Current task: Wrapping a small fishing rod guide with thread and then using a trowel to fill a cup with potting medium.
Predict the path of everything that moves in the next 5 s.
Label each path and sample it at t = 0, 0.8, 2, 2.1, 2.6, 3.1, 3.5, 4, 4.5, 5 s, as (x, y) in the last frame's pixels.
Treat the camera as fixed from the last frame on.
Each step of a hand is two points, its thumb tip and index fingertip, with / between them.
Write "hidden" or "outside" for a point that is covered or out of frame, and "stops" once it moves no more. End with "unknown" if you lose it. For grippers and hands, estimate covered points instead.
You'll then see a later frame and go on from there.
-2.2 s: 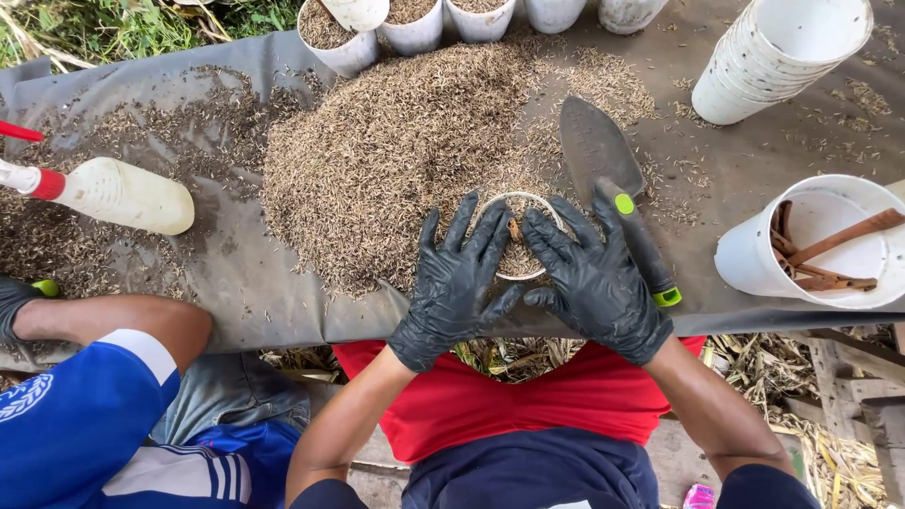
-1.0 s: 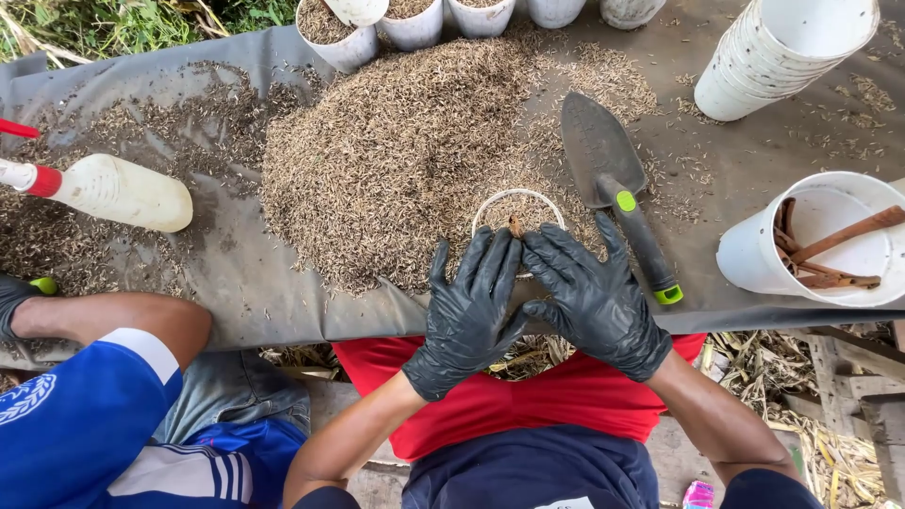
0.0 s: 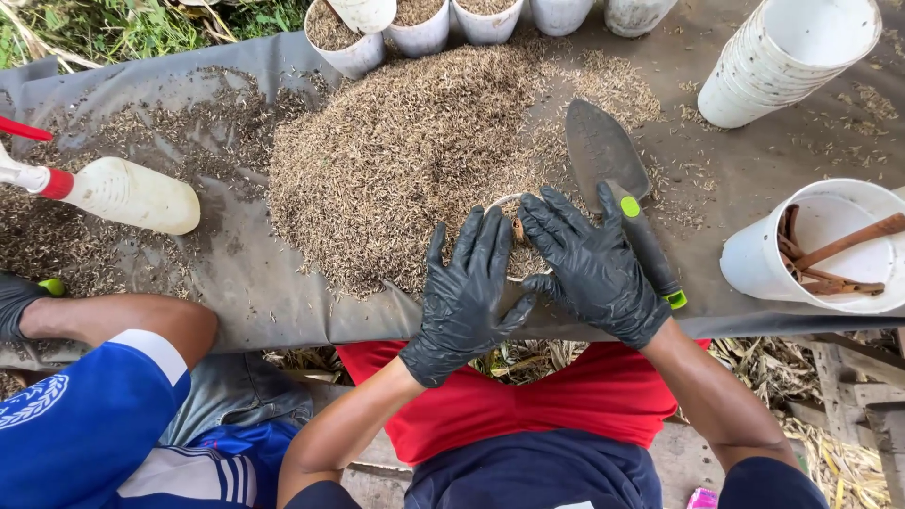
white cup with potting medium and a cutting: (522, 238) (522, 238) (534, 238) (537, 240) (544, 265) (532, 256) (535, 237) (548, 216) (545, 197) (539, 198)
left hand: (515, 253)/(521, 213) (523, 291)/(487, 209) (521, 283)/(477, 203) (523, 284)/(480, 206) (525, 308)/(482, 247) (517, 304)/(487, 242) (521, 303)/(476, 220) (506, 281)/(472, 212) (527, 275)/(445, 206) (530, 261)/(442, 199)
right hand: (519, 288)/(519, 217) (535, 287)/(549, 202) (556, 268)/(591, 185) (558, 269)/(595, 186) (528, 320)/(576, 210) (523, 320)/(579, 178) (515, 290)/(567, 148) (530, 263)/(589, 129) (517, 241)/(597, 121) (502, 235)/(585, 141)

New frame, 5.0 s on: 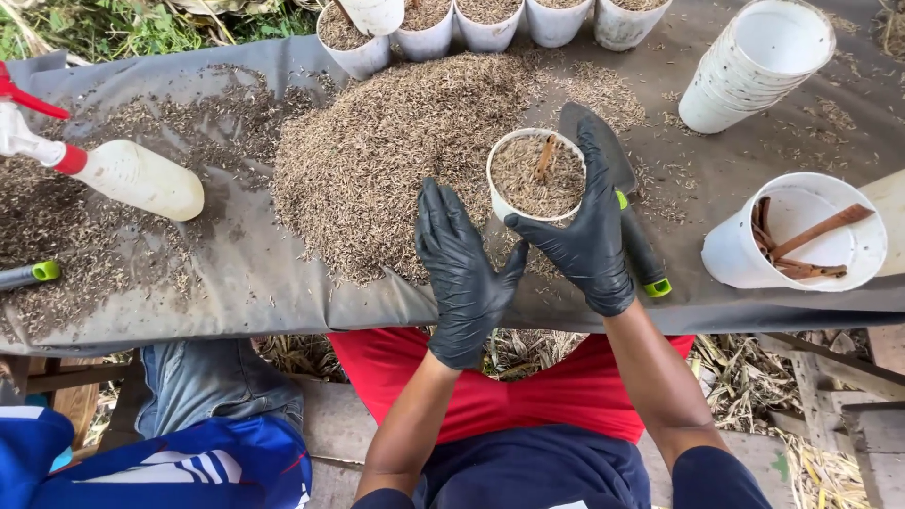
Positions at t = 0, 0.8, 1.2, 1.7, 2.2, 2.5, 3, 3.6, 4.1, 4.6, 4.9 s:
white cup with potting medium and a cutting: (537, 178) (543, 187) (512, 200) (465, 113) outside outside outside outside outside stops
left hand: (526, 247)/(445, 183) (466, 230)/(469, 227) (499, 241)/(465, 180) (447, 166)/(404, 111) (443, 25)/outside (448, 14)/outside (466, 20)/outside (463, 36)/outside (469, 83)/(469, 67) (469, 203)/(467, 150) (437, 252)/(438, 206)
right hand: (502, 212)/(579, 126) (520, 230)/(583, 116) (496, 251)/(537, 133) (471, 160)/(524, 57) (438, 10)/outside outside outside outside outside outside (476, 3)/outside

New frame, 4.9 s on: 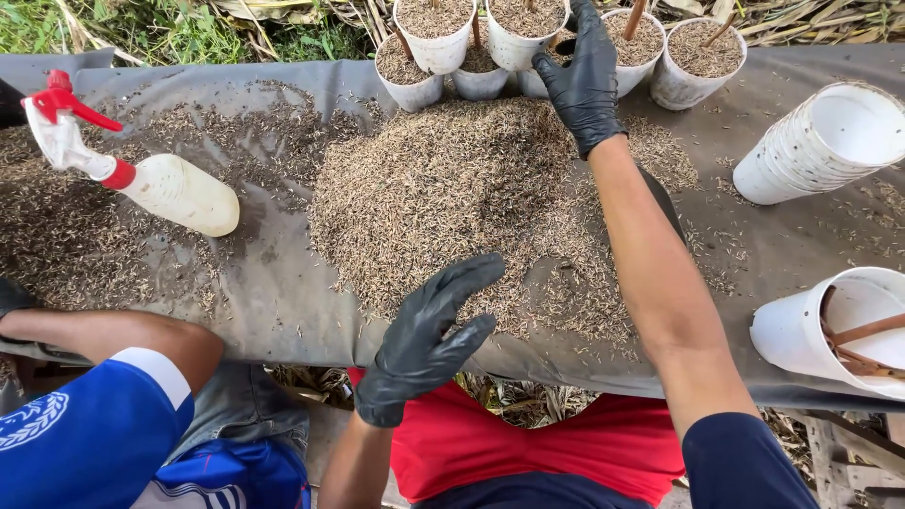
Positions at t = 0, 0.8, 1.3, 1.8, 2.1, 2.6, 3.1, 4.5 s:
white cup with drainage holes: (855, 127) (855, 127) (855, 127) (855, 127) (855, 127) (855, 127) (851, 117) (558, 282)
left hand: (495, 315)/(501, 268) (450, 359)/(460, 325) (447, 355)/(460, 335) (465, 352)/(469, 358) (446, 352)/(460, 350) (447, 347)/(457, 336) (445, 350)/(454, 335) (432, 333)/(438, 319)
right hand: (538, 51)/outside (558, 52)/outside (580, 53)/(603, 0) (851, 311)/outside (892, 279)/outside (800, 163)/(865, 50) (806, 157)/(864, 84) (640, 316)/(660, 260)

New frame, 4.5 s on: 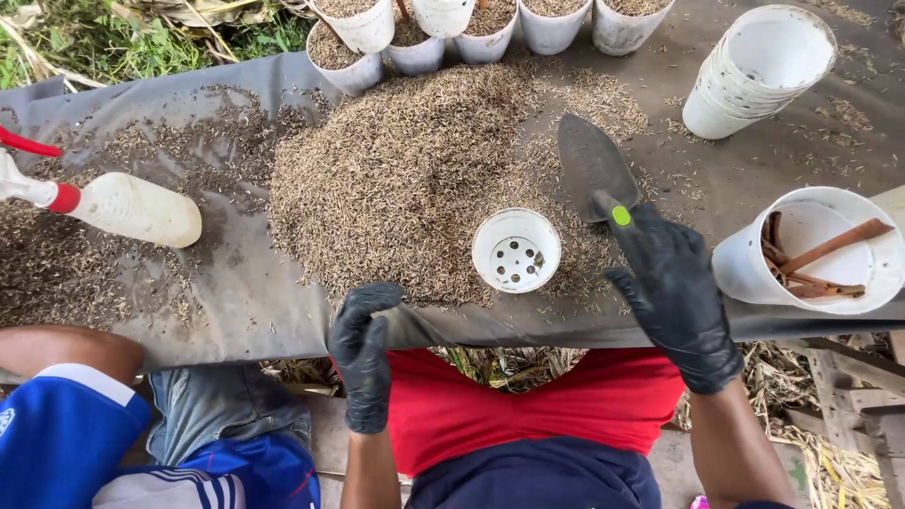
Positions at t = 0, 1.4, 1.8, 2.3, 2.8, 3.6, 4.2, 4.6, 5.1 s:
white cup with drainage holes: (516, 250) (516, 250) (516, 250) (516, 250) (516, 250) (516, 250) (474, 206) (475, 186) (508, 201)
trowel with gray and green handle: (615, 206) (508, 164) (507, 165) (512, 170) (506, 171) (559, 155) (584, 142) (585, 151) (554, 147)
left hand: (385, 312)/(393, 298) (402, 152)/(379, 105) (435, 164)/(419, 102) (435, 153)/(413, 101) (451, 160)/(436, 113) (528, 300)/(472, 206) (508, 230)/(402, 164) (510, 202)/(400, 141) (546, 223)/(442, 156)
right hand: (595, 269)/(607, 210) (537, 177)/(527, 165) (537, 177)/(526, 163) (541, 184)/(529, 163) (537, 184)/(525, 157) (599, 174)/(589, 139) (633, 166)/(620, 127) (646, 162)/(631, 118) (584, 84)/(577, 84)

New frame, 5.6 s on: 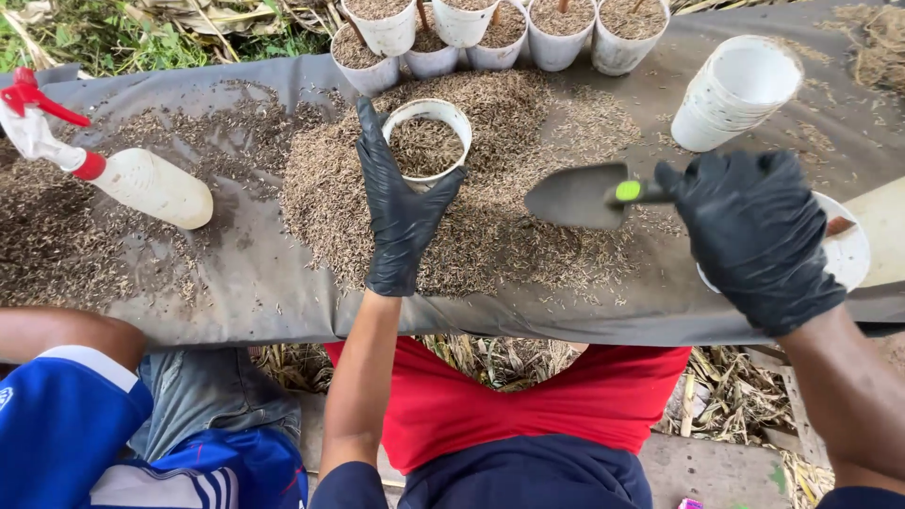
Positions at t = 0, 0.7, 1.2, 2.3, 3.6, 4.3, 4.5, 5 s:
white cup with drainage holes: (426, 143) (426, 160) (450, 174) (451, 161) (499, 194) (510, 206) stops
trowel with gray and green handle: (615, 192) (526, 199) (613, 151) (596, 165) (612, 141) (611, 175) (623, 165) (623, 165)
long brown cutting stick: (837, 226) (837, 226) (837, 226) (837, 226) (837, 226) (837, 226) (837, 226) (807, 247)
left hand: (465, 160)/(363, 104) (458, 179)/(366, 108) (481, 200)/(404, 127) (481, 186)/(419, 115) (518, 225)/(488, 146) (529, 248)/(518, 196) (530, 246)/(519, 201) (524, 250)/(522, 214)
right hand: (668, 172)/(685, 169) (566, 218)/(556, 192) (669, 163)/(662, 126) (641, 175)/(641, 155) (636, 176)/(654, 170) (604, 232)/(626, 208) (632, 296)/(629, 250) (838, 227)/(862, 217)

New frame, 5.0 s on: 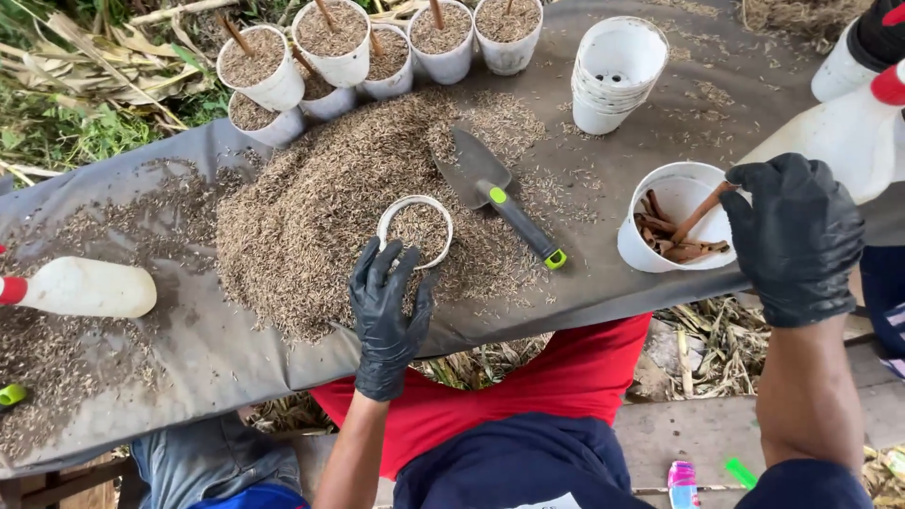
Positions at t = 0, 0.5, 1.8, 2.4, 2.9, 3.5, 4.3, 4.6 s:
white tub of cuttings: (682, 218) (682, 218) (682, 218) (617, 229) (556, 229) (546, 231) (535, 230) (534, 228)
long brown cutting stick: (703, 212) (674, 207) hidden hidden hidden hidden hidden hidden
left hand: (430, 276)/(413, 247) (438, 272)/(382, 234) (444, 258)/(392, 223) (523, 260)/(548, 243) (495, 230)/(529, 215) (491, 238)/(527, 216) (480, 239)/(509, 217) (485, 225)/(511, 218)
right hand: (724, 188)/(743, 175) (719, 195)/(730, 192) (640, 280)/(639, 220) (607, 256)/(608, 253) (588, 295)/(569, 282) (532, 308)/(512, 262) (526, 292)/(505, 257) (497, 301)/(510, 255)

